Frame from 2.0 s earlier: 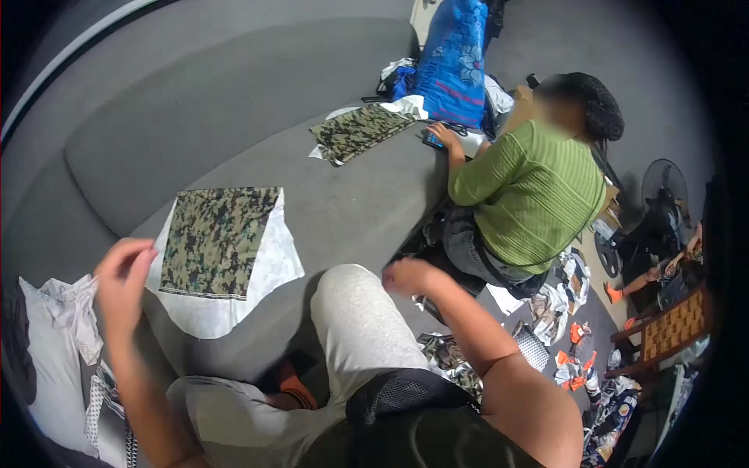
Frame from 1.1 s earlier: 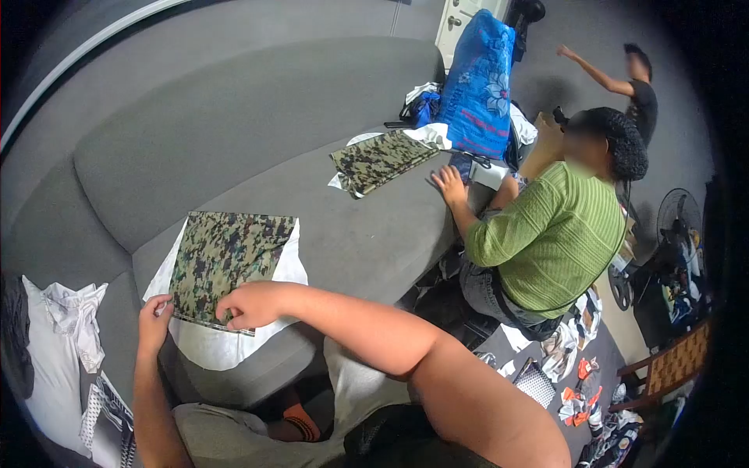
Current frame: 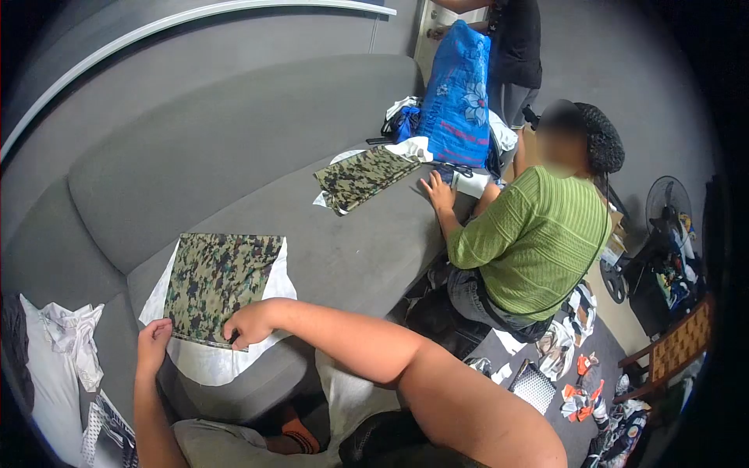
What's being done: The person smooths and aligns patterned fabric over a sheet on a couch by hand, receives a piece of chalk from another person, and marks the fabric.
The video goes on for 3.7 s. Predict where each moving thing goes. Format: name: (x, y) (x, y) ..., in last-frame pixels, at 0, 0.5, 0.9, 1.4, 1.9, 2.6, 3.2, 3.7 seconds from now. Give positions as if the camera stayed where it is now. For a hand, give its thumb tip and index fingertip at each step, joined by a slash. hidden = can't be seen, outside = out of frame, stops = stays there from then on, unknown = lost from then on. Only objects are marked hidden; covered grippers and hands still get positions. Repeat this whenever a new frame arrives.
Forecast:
left hand: (168, 328)/(169, 323) (168, 327)/(170, 323) (169, 328)/(170, 324) (169, 330)/(170, 324) (170, 330)/(171, 325) (171, 331)/(172, 325) (171, 331)/(172, 326) (115, 333)/(117, 323)

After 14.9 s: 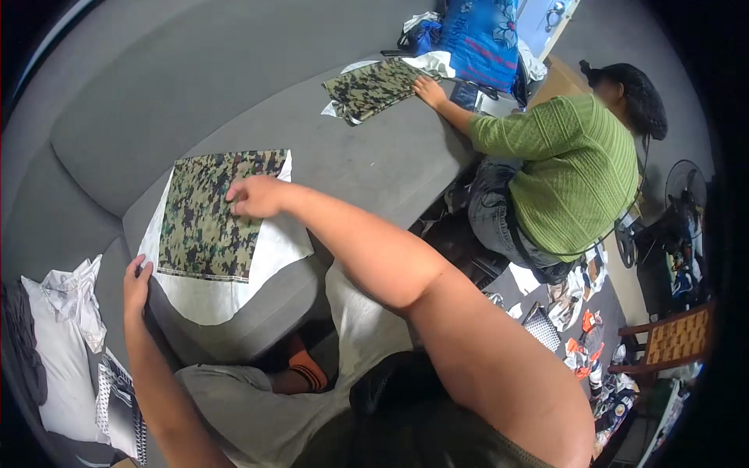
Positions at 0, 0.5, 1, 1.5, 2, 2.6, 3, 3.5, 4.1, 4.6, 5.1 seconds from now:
right hand: (231, 213)/(229, 200) (228, 224)/(224, 214) (229, 220)/(226, 210) (232, 203)/(229, 177) (230, 199)/(228, 173) (230, 201)/(228, 181) (230, 201)/(225, 186) (227, 204)/(224, 191) stops

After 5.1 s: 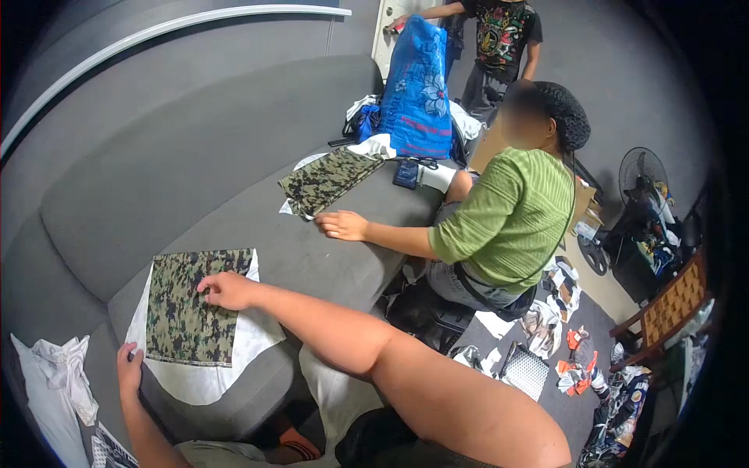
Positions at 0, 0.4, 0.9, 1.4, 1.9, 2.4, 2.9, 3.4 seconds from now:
left hand: (138, 354)/(134, 346) (93, 313)/(94, 304) unknown

